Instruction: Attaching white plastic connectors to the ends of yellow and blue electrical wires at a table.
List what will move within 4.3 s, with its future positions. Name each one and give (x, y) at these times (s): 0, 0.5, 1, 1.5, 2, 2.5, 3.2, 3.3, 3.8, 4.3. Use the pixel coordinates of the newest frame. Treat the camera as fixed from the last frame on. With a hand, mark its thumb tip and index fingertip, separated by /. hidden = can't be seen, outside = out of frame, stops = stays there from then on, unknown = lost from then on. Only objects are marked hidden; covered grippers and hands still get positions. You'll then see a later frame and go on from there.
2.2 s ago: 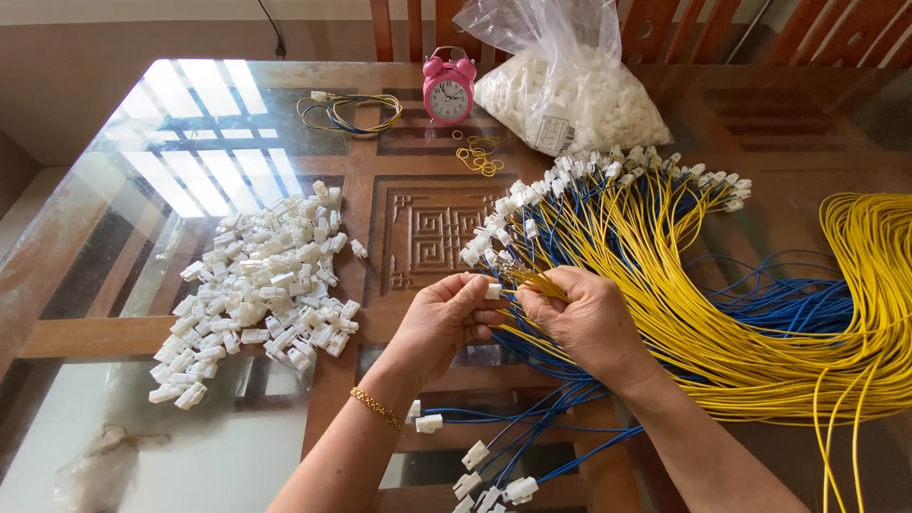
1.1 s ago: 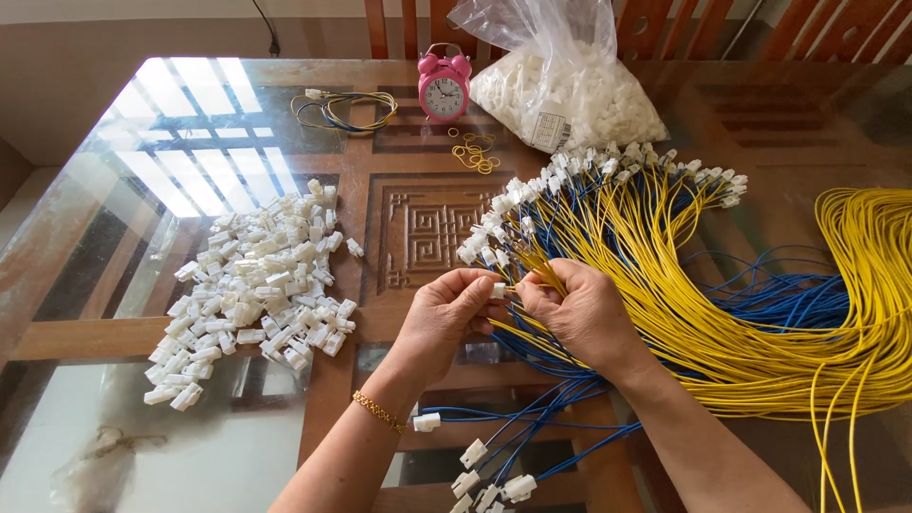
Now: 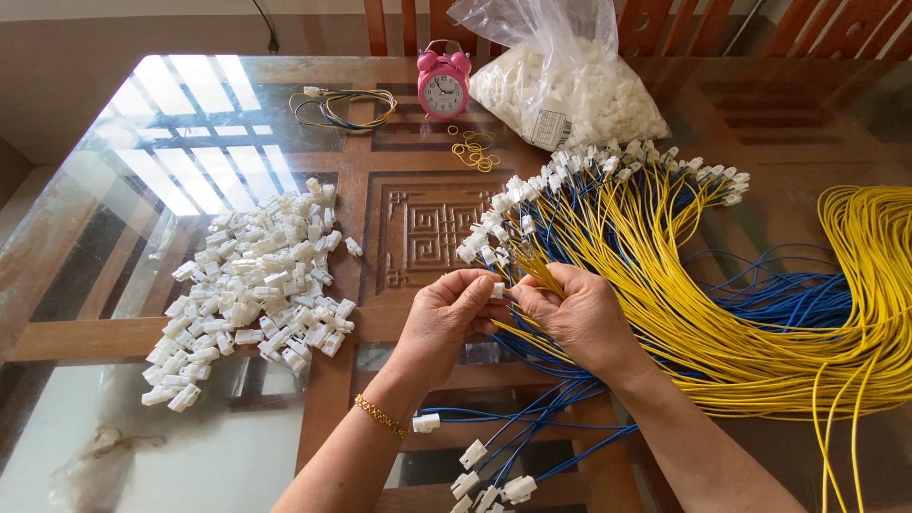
bunch of yellow wires: (544, 276) (548, 278) (550, 256) (525, 283) (546, 277) (557, 273) (564, 279) (562, 281) (589, 275) (558, 269)
white connector on blue wire: (473, 453) (473, 453) (473, 453) (473, 453) (473, 453) (473, 453) (475, 451) (478, 452) (486, 374) (479, 276)
left hand: (486, 279)/(497, 279) (501, 292)/(504, 279) (487, 284)/(483, 268) (487, 264)/(492, 260) (470, 283)/(473, 273) (410, 418)/(412, 396) (482, 474)/(473, 448) (485, 475)/(488, 442) (505, 387)/(500, 369) (470, 268)/(487, 261)
right hand: (520, 296)/(523, 296) (525, 296)/(531, 294) (526, 261)/(521, 283) (502, 289)/(503, 314) (515, 295)/(515, 298) (537, 286)/(535, 305) (539, 296)/(544, 312) (537, 300)/(566, 322) (552, 295)/(558, 297) (530, 289)/(536, 287)

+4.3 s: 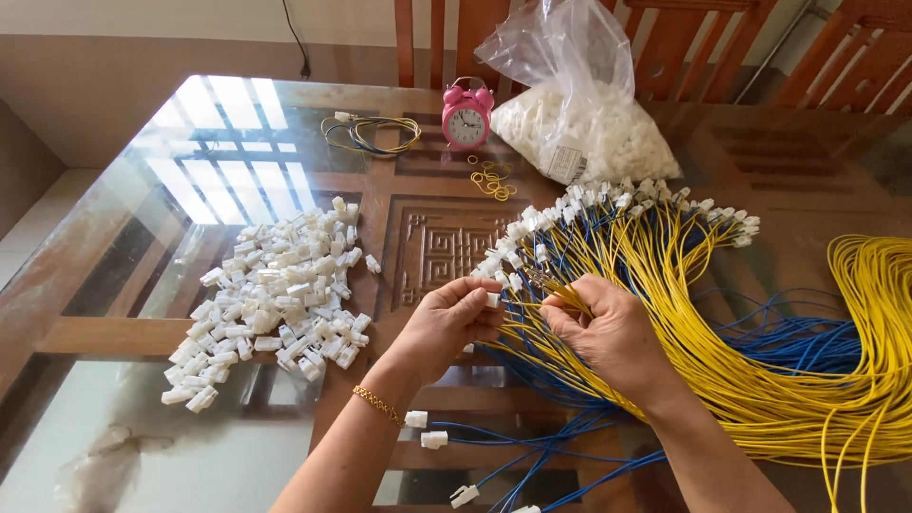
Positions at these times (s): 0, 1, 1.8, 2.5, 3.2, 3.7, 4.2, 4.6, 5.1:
bunch of yellow wires: (569, 296) (570, 300) (556, 304) (557, 304) (559, 305) (557, 291) (540, 308) (561, 306) (594, 303)
white connector on blue wire: (492, 299) (494, 300) (503, 303) (508, 307) (514, 311) (468, 299) hidden hidden hidden
left hand: (483, 291)/(500, 285) (484, 297)/(495, 279) (495, 301)/(503, 282) (505, 304)/(513, 285) (507, 307)/(514, 288) (483, 297)/(486, 277) (502, 289)/(507, 284) (510, 297)/(515, 297) (443, 409)/(447, 383)
right hand: (541, 315)/(547, 313) (545, 310)/(551, 311) (543, 308)/(549, 312) (536, 309)/(550, 317) (536, 318)/(544, 322) (541, 302)/(532, 310) (520, 321)/(523, 342) (524, 312)/(526, 309) (566, 316)/(563, 322)

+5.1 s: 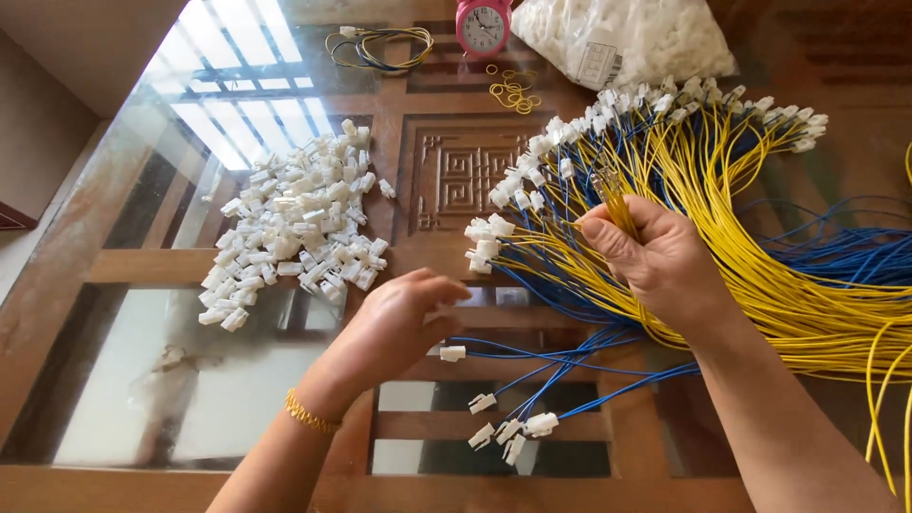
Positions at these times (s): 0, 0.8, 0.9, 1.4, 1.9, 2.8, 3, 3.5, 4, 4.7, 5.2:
bunch of yellow wires: (618, 211) (606, 221) (606, 213) (596, 208) (591, 208) (575, 209) (570, 212) (591, 190) (567, 215) (596, 212) (595, 227)
white connector on blue wire: hidden (500, 225) (511, 217) (520, 214) (518, 216) (524, 225) (529, 228) (500, 222) hidden hidden hidden
white connector on blue wire: (452, 352) (452, 352) (452, 352) (452, 352) (452, 352) (452, 352) (452, 352) (452, 352) (452, 352) (451, 353) (508, 236)
left hand: (458, 324)/(461, 300) (493, 229)/(501, 211) (504, 220)/(514, 203) (511, 218)/(522, 201) (508, 217)/(521, 200) (515, 223)/(526, 212) (519, 225)/(530, 215) (495, 201)/(487, 176) (528, 198)/(527, 195) (457, 376)/(459, 351) (504, 240)/(514, 228)
right hand: (586, 227)/(583, 234) (576, 231)/(581, 241) (577, 226)/(577, 231) (570, 216)/(575, 233) (569, 225)/(570, 231) (557, 222)/(558, 233) (552, 225)/(556, 238) (570, 197)/(565, 218) (543, 224)/(544, 250) (571, 224)/(570, 244) (563, 242)/(561, 247)

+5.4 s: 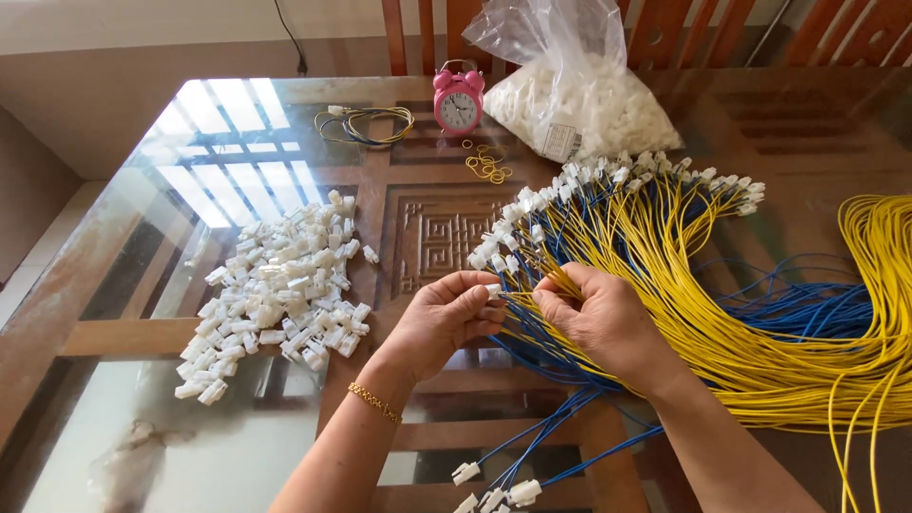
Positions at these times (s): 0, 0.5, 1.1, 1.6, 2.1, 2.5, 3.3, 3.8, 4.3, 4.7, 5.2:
bunch of yellow wires: (561, 282) (556, 279) (546, 288) (532, 289) (530, 297) (542, 271) (533, 287) (548, 278) (566, 270) (565, 288) (559, 281)
white connector on blue wire: (493, 289) (490, 293) (495, 298) (498, 297) (505, 306) (483, 289) hidden hidden hidden hidden hidden
white connector on blue wire: (466, 473) (466, 473) (466, 473) (466, 473) (466, 473) (466, 473) (466, 473) (466, 473) (460, 455) (485, 308) (492, 298)
left hand: (483, 289)/(495, 281) (478, 288)/(495, 284) (483, 292)/(497, 289) (487, 291)/(498, 288) (500, 300)/(508, 296) (487, 288)/(489, 279) (494, 282)/(496, 272) (492, 305)/(484, 271) (458, 459)/(455, 457) (486, 308)/(484, 295) (481, 296)/(486, 285)
right hand: (538, 299)/(538, 305) (539, 294)/(540, 299) (532, 300)/(534, 303) (522, 295)/(530, 309) (517, 305)/(529, 321) (531, 279)/(525, 292) (524, 286)/(521, 310) (528, 285)/(534, 304) (545, 282)/(554, 299) (533, 299)/(535, 307) (535, 302)/(536, 307)

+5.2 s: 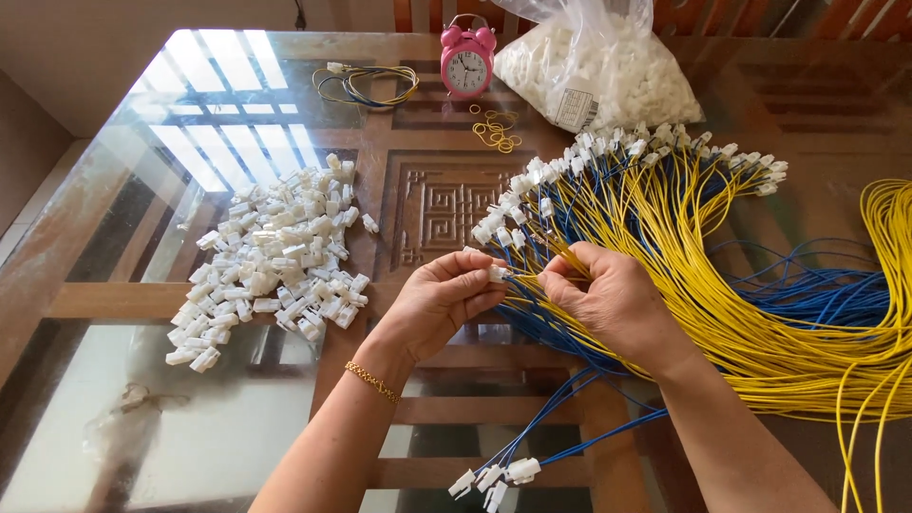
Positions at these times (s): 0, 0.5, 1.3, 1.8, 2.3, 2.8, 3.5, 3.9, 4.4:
bunch of yellow wires: (570, 258) (570, 265) (551, 271) (551, 274) (552, 259) (534, 262) (580, 246) (576, 248) (562, 265)
white connector on blue wire: (462, 484) (462, 484) (462, 484) (462, 484) (462, 484) (461, 484) (461, 483) (447, 366) (490, 271)
left hand: (486, 272)/(491, 260) (489, 279)/(492, 259) (493, 278)/(502, 260) (500, 278)/(507, 263) (490, 271)/(493, 254) (499, 255)/(499, 247) outside/(465, 471) (447, 373)/(449, 359) (483, 274)/(491, 260)
right hand: (544, 280)/(544, 285) (547, 283)/(547, 290) (536, 280)/(535, 284) (538, 284)/(542, 291) (540, 260)/(538, 279) (527, 267)/(519, 291) (555, 259)/(559, 268) (560, 262)/(557, 274) (542, 270)/(538, 286)

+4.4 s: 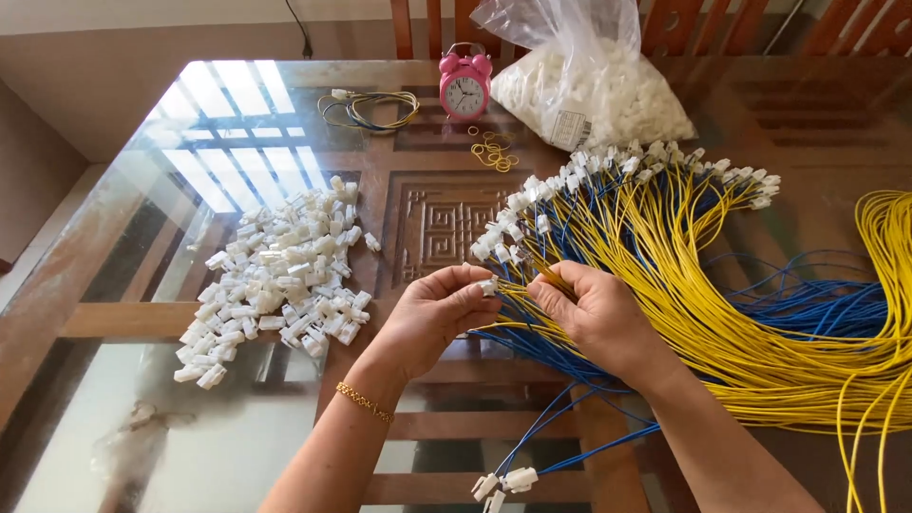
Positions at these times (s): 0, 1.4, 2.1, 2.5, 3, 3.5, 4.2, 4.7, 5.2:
bunch of yellow wires: (556, 279) (546, 287) (547, 272) (528, 288) (549, 276) (568, 279) (565, 283) (558, 283) (556, 283)
white connector on blue wire: (487, 286) (497, 296) (466, 280) hidden hidden hidden hidden hidden hidden
white connector on blue wire: (484, 486) (484, 486) (484, 486) (484, 486) (484, 486) (485, 479) (495, 297) stops
left hand: (480, 290)/(489, 275) (491, 297)/(497, 283) (474, 276)/(472, 254) (498, 283)/(501, 277) (493, 340)/(487, 308) (481, 512)/(480, 477) (494, 301)/(497, 284) (491, 292)/(492, 278) (490, 291)/(490, 277)
right hand: (536, 285)/(533, 301) (532, 296)/(537, 308) (533, 277)/(532, 314) (519, 298)/(517, 320) (537, 286)/(537, 289) (542, 290)/(545, 301) (540, 299)/(538, 302) stops

